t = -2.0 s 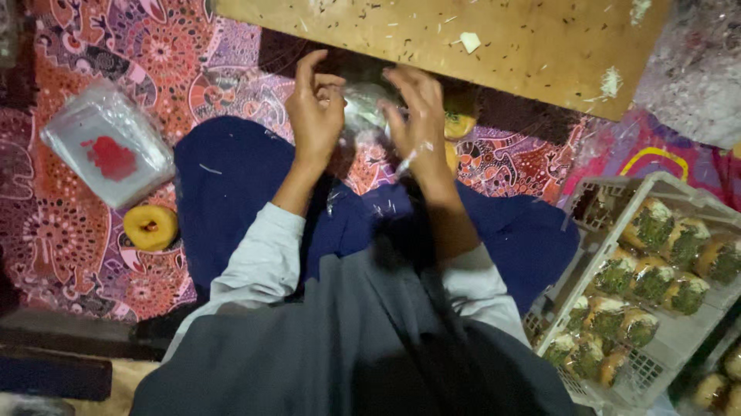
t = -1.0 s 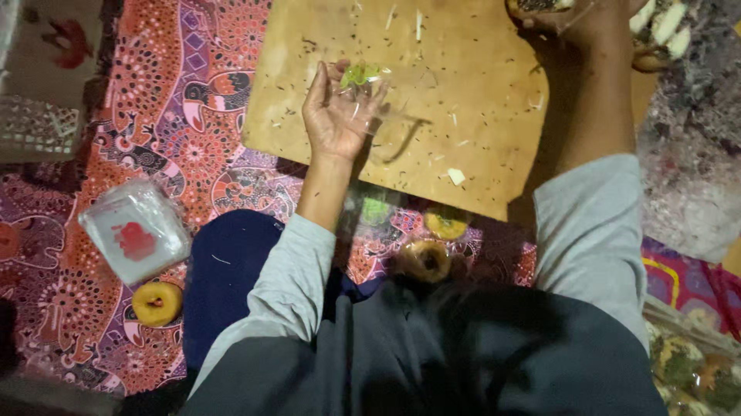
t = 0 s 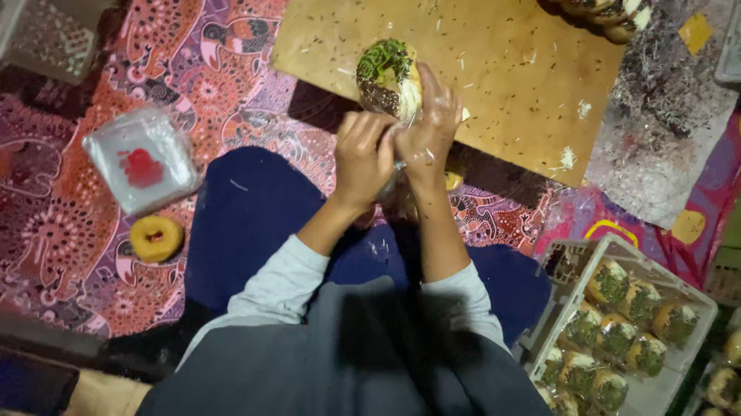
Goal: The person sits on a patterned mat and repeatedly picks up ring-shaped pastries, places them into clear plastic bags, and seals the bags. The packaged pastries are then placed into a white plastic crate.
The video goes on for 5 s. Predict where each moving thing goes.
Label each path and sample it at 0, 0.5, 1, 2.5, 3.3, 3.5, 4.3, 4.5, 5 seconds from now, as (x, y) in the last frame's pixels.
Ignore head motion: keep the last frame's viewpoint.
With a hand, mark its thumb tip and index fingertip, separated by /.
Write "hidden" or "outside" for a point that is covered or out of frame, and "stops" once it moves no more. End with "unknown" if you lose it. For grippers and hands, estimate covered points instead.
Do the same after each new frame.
ring donut with chocolate and white topping: (388, 81) (251, 214) (235, 252) (248, 216) (472, 178) (464, 166) stops
clear plastic bag with green logo: (387, 74) (255, 208) (233, 243) (249, 215) (472, 179) (463, 166) stops
left hand: (398, 139)/(386, 116) (246, 201)/(248, 194) (235, 222)/(238, 215) (221, 222)/(228, 235) (360, 158)/(344, 143) (359, 153)/(360, 142) (340, 141)/(345, 129) (343, 146)/(348, 138) (339, 141)/(345, 136)
right hand: (389, 112)/(425, 68) (286, 207)/(293, 187) (238, 221)/(221, 205) (284, 196)/(299, 207) (473, 164)/(483, 168) (424, 158)/(435, 142) (384, 173)/(394, 162) (383, 166)/(389, 157) (382, 151)/(387, 146)

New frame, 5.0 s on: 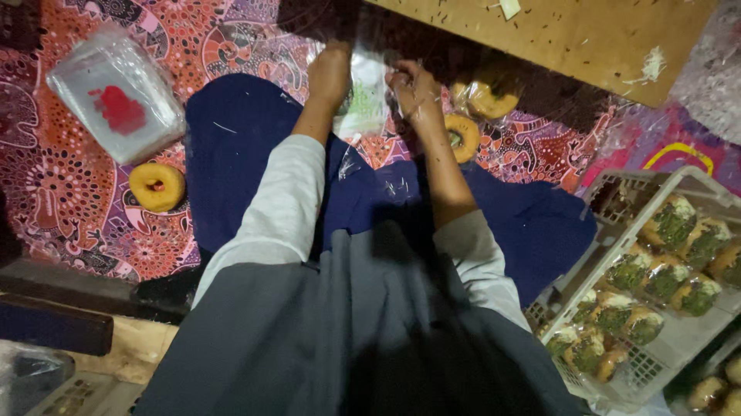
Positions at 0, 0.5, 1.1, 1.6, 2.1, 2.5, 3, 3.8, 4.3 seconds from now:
clear plastic bag with green logo: hidden hidden (376, 69) (363, 89) (370, 89) (371, 84) (366, 90) (368, 125) (400, 127)
left hand: (341, 63)/(347, 56) (348, 62)/(345, 54) (349, 57)/(348, 48) (349, 73)/(340, 41) (352, 61)/(356, 52) (357, 65)/(355, 51) (363, 77)/(365, 71) (354, 92)/(352, 83) (387, 70)/(388, 63)
right hand: (393, 78)/(399, 68) (390, 75)/(396, 67) (378, 72)/(378, 69) (367, 92)/(392, 63) (366, 129)/(392, 97) (368, 128)/(393, 95) (372, 124)/(390, 93) (389, 108)/(408, 66) (448, 115)/(446, 92)

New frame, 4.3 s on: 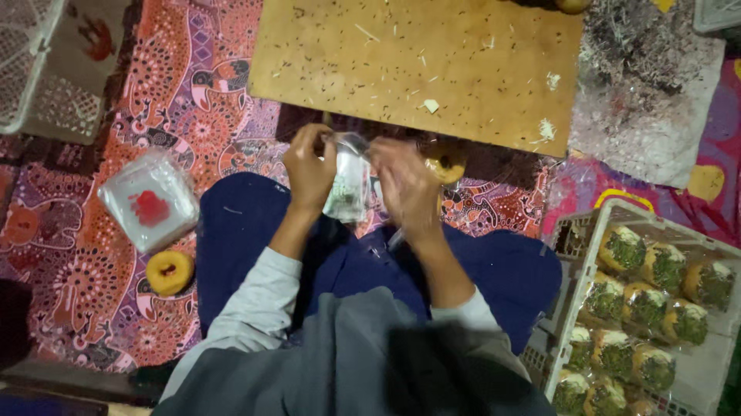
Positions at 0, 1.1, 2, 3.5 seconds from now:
clear plastic bag with green logo: (348, 173) (353, 41) (342, 42) (260, 243)
ring donut with chocolate and white topping: hidden outside (422, 76) (263, 255)
left hand: (335, 138)/(333, 133) (337, 26)/(340, 18) (327, 37)/(324, 15) (236, 225)/(240, 215)
right hand: (379, 157)/(371, 142) outside (410, 100)/(436, 61) (255, 240)/(254, 237)

